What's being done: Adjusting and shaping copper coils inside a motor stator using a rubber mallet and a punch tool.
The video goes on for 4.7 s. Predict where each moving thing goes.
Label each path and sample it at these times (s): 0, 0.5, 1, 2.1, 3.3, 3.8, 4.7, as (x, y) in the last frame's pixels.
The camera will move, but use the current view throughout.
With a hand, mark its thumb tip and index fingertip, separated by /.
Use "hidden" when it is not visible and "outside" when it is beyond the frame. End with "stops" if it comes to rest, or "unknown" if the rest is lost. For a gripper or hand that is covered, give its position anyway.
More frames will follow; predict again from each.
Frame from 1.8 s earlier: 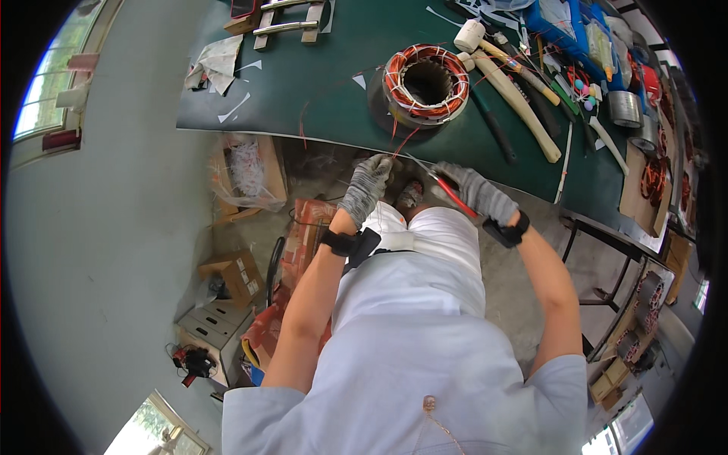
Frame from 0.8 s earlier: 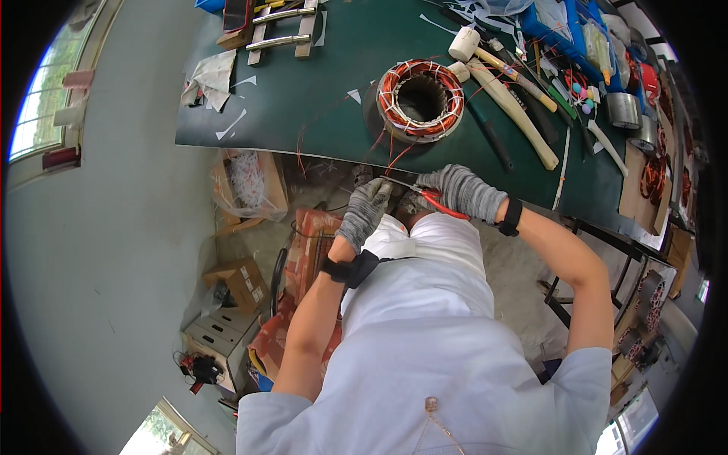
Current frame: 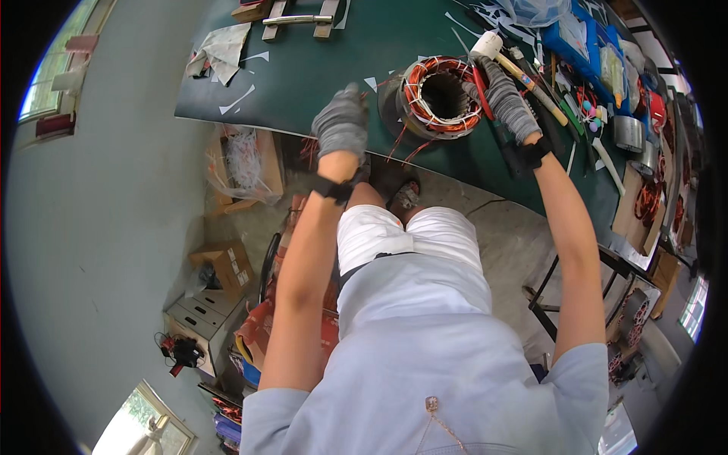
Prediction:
red-handled scissors: (477, 77) (483, 104) (480, 104) (557, 255) (461, 200) (526, 121) (521, 152)
left hand: (362, 103)/(352, 90) (393, 151)/(398, 148) (438, 142)/(438, 146) (444, 151)/(445, 151) (436, 158)/(438, 158) (423, 184)/(429, 185) (412, 144)/(410, 143)
right hand: (466, 86)/(473, 59) (466, 105)/(487, 83) (472, 109)/(482, 89) (537, 259)/(552, 247) (454, 202)/(460, 188) (506, 120)/(523, 102) (508, 147)/(511, 130)

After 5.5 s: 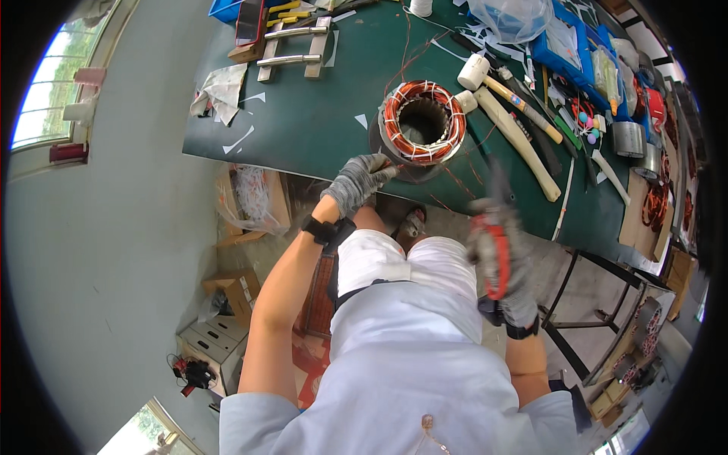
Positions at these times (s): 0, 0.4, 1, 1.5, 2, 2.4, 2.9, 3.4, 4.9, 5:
red-handled scissors: (497, 233) (413, 207) (406, 197) (493, 163) (464, 109) (477, 137) (429, 201) (434, 196) (470, 170) (471, 169)
left hand: (393, 172)/(390, 173) (391, 172)/(389, 173) (387, 185)/(385, 177) (385, 105)/(388, 97) (348, 157)/(352, 154) (348, 154)/(358, 157) (387, 179)/(387, 178) (381, 184)/(380, 178) (373, 108)/(373, 104) (370, 113)/(368, 115)
right hand: (494, 225)/(482, 210) (405, 209)/(409, 199) (399, 198)/(406, 187) (477, 168)/(475, 142) (450, 111)/(462, 87) (465, 131)/(479, 118) (426, 208)/(428, 183) (432, 207)/(432, 189) (460, 175)/(467, 152) (459, 171)/(466, 146)

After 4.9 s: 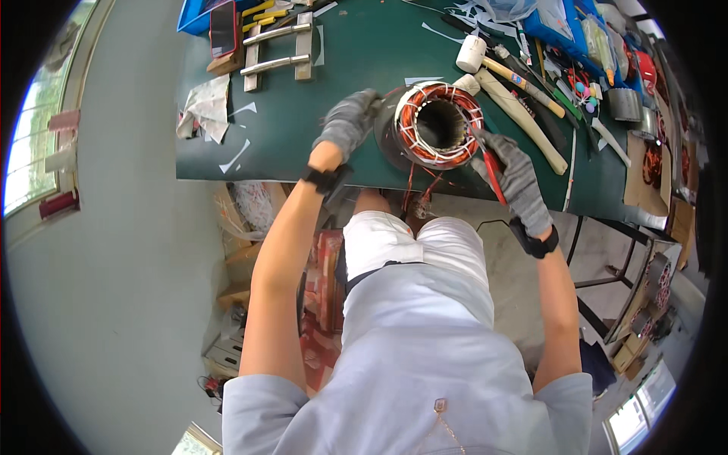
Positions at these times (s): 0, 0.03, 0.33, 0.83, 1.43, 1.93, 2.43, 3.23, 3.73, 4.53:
red-handled scissors: (487, 159) (488, 159) (482, 148) (480, 173) (455, 188) (463, 184) (459, 184) (494, 111) (496, 190) (499, 214)
left hand: (378, 103)/(377, 98) (376, 108)/(373, 109) (395, 158)/(398, 162) (405, 170)/(416, 170) (410, 178)/(418, 180) (423, 184)/(430, 185) (432, 190)/(434, 186) (487, 171)/(488, 174) (486, 148)/(492, 146) (440, 176)/(438, 176)
right hand: (478, 166)/(482, 141) (477, 161)/(481, 135) (473, 156)/(478, 130) (474, 185)/(471, 157) (452, 202)/(446, 182) (462, 195)/(458, 174) (458, 196)/(452, 172) (491, 118)/(490, 102) (493, 191)/(499, 171) (489, 222)/(489, 211)

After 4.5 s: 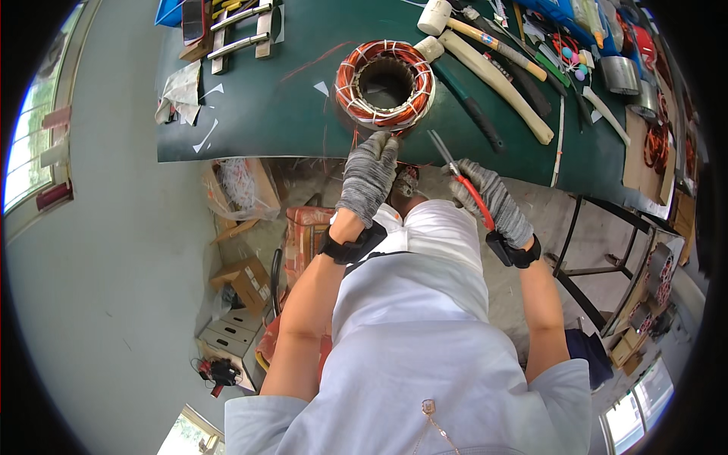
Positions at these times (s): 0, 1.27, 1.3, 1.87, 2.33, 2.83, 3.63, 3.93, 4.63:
red-handled scissors: (462, 181) (437, 163) (434, 161) (511, 106) (496, 134) (476, 62) stops
bunch of copper wire offcuts: (390, 141) (392, 137) (391, 137) (269, 13) outside hidden hidden hidden hidden
left hand: (392, 141)/(394, 142) (395, 141)/(392, 133) (395, 141)/(392, 133) (264, 24)/(276, 19) outside (331, 97)/(358, 125) (244, 66)/(254, 63) (257, 66)/(267, 68) (338, 173)/(345, 174)
right hand: (449, 190)/(451, 178) (423, 174)/(422, 158) (420, 172)/(419, 156) (502, 109)/(491, 110) (486, 133)/(487, 128) (422, 145)/(451, 99) (497, 141)/(484, 131) (464, 167)/(459, 162) (426, 76)/(421, 62)

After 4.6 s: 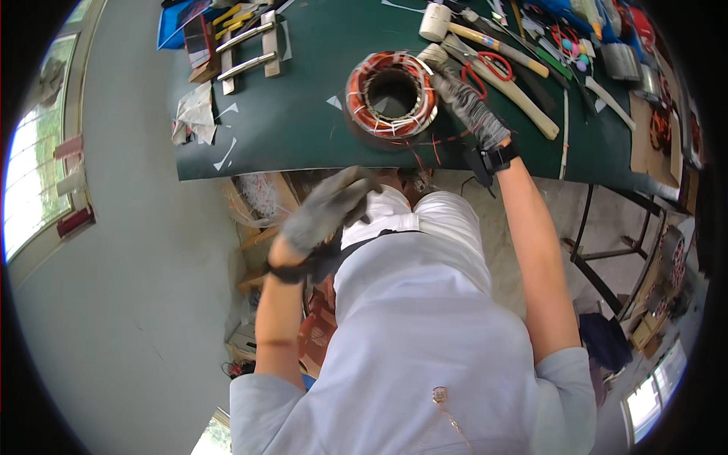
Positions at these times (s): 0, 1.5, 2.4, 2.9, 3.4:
motor stator with copper coils: (391, 97) (442, 161) (442, 161) (442, 161) (382, 107)
left hand: (361, 191)/(367, 190) (562, 223)/(563, 221) (568, 246)/(564, 249) (521, 218)/(519, 223) (316, 119)/(314, 89)
right hand: (433, 86)/(427, 71) (385, 276)/(379, 285) (381, 304)/(394, 293) (441, 235)/(450, 231) (394, 190)/(393, 178)

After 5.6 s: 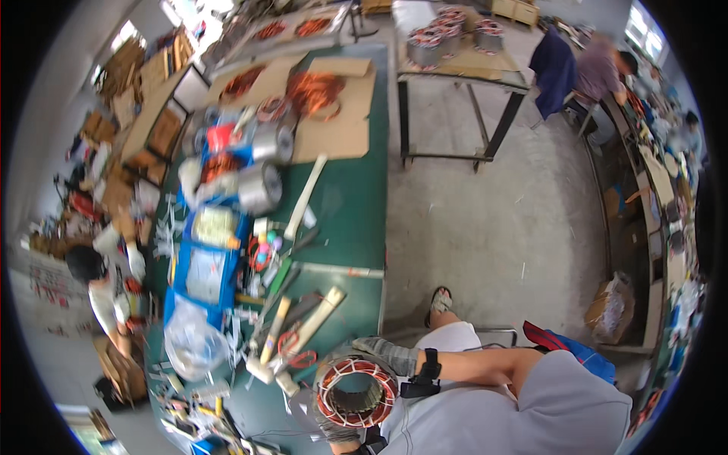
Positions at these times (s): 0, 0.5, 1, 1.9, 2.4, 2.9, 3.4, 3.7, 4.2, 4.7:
motor stator with copper coils: (356, 389) (484, 244) (499, 146) (481, 69) (477, 56) (477, 56) hidden hidden hidden hidden
left hand: (321, 387)/(326, 373) (440, 225)/(453, 227) (470, 136)/(477, 139) (465, 76)/(460, 74) (460, 58)/(455, 58) (477, 195)/(465, 200) (537, 291)/(535, 293) (514, 244)/(512, 241) (493, 259)/(491, 260) (498, 361)/(497, 363)
right hand: (355, 350)/(350, 355) (498, 230)/(489, 230) (511, 154)/(501, 151) (485, 68)/(477, 73) (504, 84)/(499, 82) (455, 128)/(455, 135) (420, 304)/(421, 308) (335, 360)/(330, 362) (342, 384)/(337, 386) (333, 369)/(329, 372)

